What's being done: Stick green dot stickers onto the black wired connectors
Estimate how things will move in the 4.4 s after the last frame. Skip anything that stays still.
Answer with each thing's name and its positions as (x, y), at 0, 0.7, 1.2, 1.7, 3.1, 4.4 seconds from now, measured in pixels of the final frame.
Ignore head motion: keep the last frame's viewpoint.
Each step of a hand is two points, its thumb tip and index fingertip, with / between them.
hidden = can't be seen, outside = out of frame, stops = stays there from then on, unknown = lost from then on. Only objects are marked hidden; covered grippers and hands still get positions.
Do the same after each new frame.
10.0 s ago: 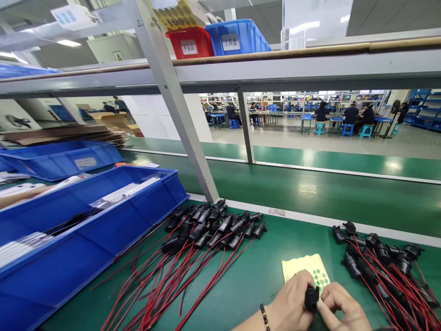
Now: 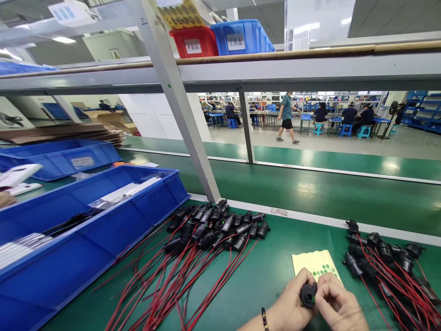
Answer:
black wired connector: (308, 295) (309, 299) (309, 303) (309, 303) (311, 304) (308, 301)
left hand: (320, 314)/(310, 293) (317, 319)/(311, 299) (317, 330)/(311, 302) outside/(312, 304) (319, 327)/(314, 304) (308, 322)/(313, 300)
right hand: (313, 293)/(316, 308) (317, 299)/(319, 312) (318, 299)/(319, 313) (318, 304)/(321, 318) (311, 309)/(311, 287) (314, 307)/(309, 286)

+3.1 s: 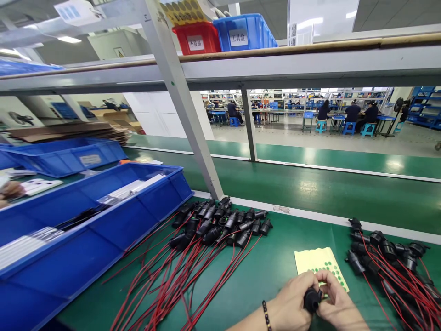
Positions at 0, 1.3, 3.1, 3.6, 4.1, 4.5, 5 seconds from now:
yellow sheet of green dot stickers: (320, 268) (320, 268) (316, 280) (316, 275) (314, 273) (314, 273) (314, 278)
black wired connector: (312, 300) (309, 296) (261, 228) hidden hidden hidden hidden
left hand: (320, 321)/(315, 300) (310, 317)/(315, 296) (259, 239)/(260, 224) (306, 253)/(300, 249) (311, 268)/(309, 263) (314, 267)/(306, 267) (308, 265)/(303, 257)
right hand: (313, 304)/(313, 283) (315, 302)/(311, 282) (325, 270)/(328, 263) (322, 264)/(324, 263) (315, 275)/(310, 275) (315, 278)/(312, 281) (326, 268)/(324, 267)

